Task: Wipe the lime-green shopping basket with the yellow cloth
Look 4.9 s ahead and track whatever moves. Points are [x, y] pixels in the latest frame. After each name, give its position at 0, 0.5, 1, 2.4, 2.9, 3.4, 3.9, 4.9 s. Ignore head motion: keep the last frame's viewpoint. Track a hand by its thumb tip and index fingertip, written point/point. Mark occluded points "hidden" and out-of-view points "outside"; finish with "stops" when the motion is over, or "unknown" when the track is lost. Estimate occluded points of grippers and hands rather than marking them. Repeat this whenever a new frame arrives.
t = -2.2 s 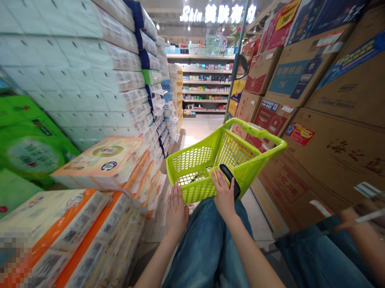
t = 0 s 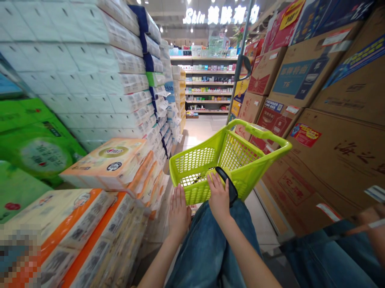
yellow cloth with dark backing: [221, 181] [204, 184] [226, 180] [199, 188] [232, 178] [200, 186] [227, 180] [209, 186]
right hand: [214, 192]/[205, 175] [198, 196]/[188, 184] [218, 190]/[210, 174] [189, 198]/[181, 186] [226, 190]/[216, 173] [192, 198]/[183, 186] [219, 192]/[210, 174] [200, 196]/[192, 181]

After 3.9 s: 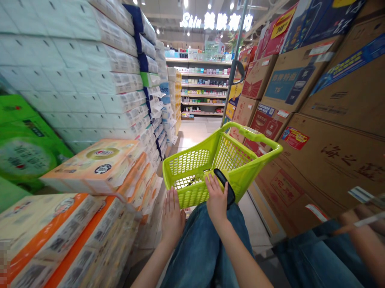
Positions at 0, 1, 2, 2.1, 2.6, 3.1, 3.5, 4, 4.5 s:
yellow cloth with dark backing: [221, 182] [202, 188] [193, 191] [194, 190] [218, 182] [208, 183] [211, 184] [217, 181] [192, 189]
right hand: [213, 194]/[204, 176] [194, 199]/[186, 183] [181, 201]/[174, 189] [185, 201]/[176, 189] [210, 193]/[200, 177] [205, 195]/[193, 182] [202, 195]/[194, 180] [214, 194]/[201, 179] [184, 201]/[175, 188]

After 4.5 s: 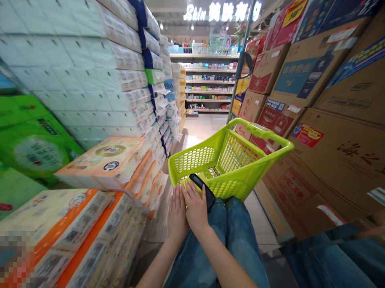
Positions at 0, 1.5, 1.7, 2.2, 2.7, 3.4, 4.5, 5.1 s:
yellow cloth with dark backing: [199, 187] [202, 187] [200, 186] [206, 186] [233, 178] [220, 179] [212, 183] [234, 177]
right hand: [190, 199]/[182, 185] [196, 198]/[186, 183] [197, 199]/[184, 186] [199, 195]/[190, 181] [227, 192]/[216, 173] [217, 194]/[205, 177] [203, 194]/[197, 178] [228, 192]/[217, 173]

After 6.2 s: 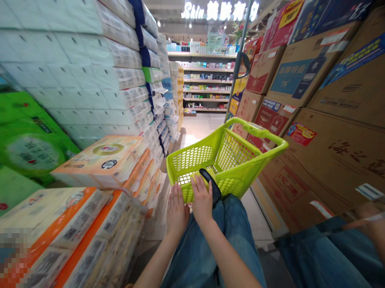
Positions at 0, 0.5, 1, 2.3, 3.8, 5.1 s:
yellow cloth with dark backing: [206, 182] [224, 176] [199, 184] [193, 182] [214, 179] [205, 178]
right hand: [197, 192]/[190, 178] [218, 187]/[207, 172] [187, 192]/[183, 180] [186, 193]/[179, 182] [207, 188]/[199, 173] [204, 189]/[193, 176]

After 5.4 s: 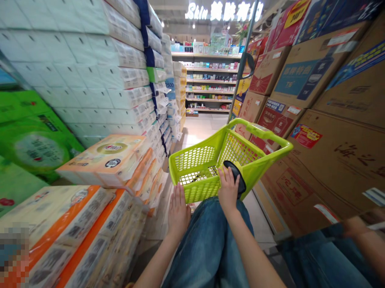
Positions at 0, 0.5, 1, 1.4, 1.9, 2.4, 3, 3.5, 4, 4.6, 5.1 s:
yellow cloth with dark backing: [232, 175] [199, 182] [217, 179] [205, 181] [216, 179] [221, 177] [196, 185] [233, 176] [198, 184] [234, 174] [232, 172]
left hand: [186, 203]/[182, 186] [185, 204]/[182, 187] [186, 203]/[182, 187] [184, 204]/[182, 187] [185, 204]/[182, 187] [185, 204]/[182, 187] [184, 203]/[183, 187] [186, 204]/[182, 187] [186, 203]/[182, 187] [188, 202]/[180, 187] [221, 179]/[220, 162]
right hand: [225, 186]/[217, 169] [197, 194]/[187, 182] [210, 191]/[203, 174] [203, 194]/[193, 180] [209, 192]/[201, 176] [219, 189]/[209, 174] [187, 196]/[181, 183] [227, 187]/[220, 170] [192, 196]/[184, 183] [230, 186]/[221, 170] [223, 179]/[219, 167]

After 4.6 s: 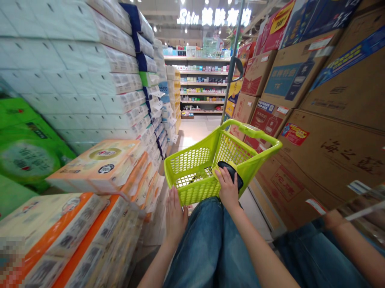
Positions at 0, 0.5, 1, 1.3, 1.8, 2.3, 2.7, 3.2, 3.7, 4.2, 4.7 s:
yellow cloth with dark backing: [228, 174] [226, 172] [223, 173] [221, 173] [259, 150] [230, 168] [263, 152] [233, 165] [242, 164] [256, 155] [229, 169]
left hand: [183, 204]/[175, 189] [215, 180]/[214, 163] [212, 182]/[213, 168] [210, 183]/[211, 169] [213, 185]/[217, 170] [214, 187]/[216, 170] stops
right hand: [225, 186]/[215, 170] [218, 179]/[213, 168] [215, 182]/[209, 169] [214, 183]/[207, 171] [256, 163]/[248, 150] [227, 181]/[217, 167] [256, 163]/[250, 148] [234, 175]/[222, 164] [233, 173]/[227, 159] [252, 166]/[242, 153] [223, 179]/[216, 166]

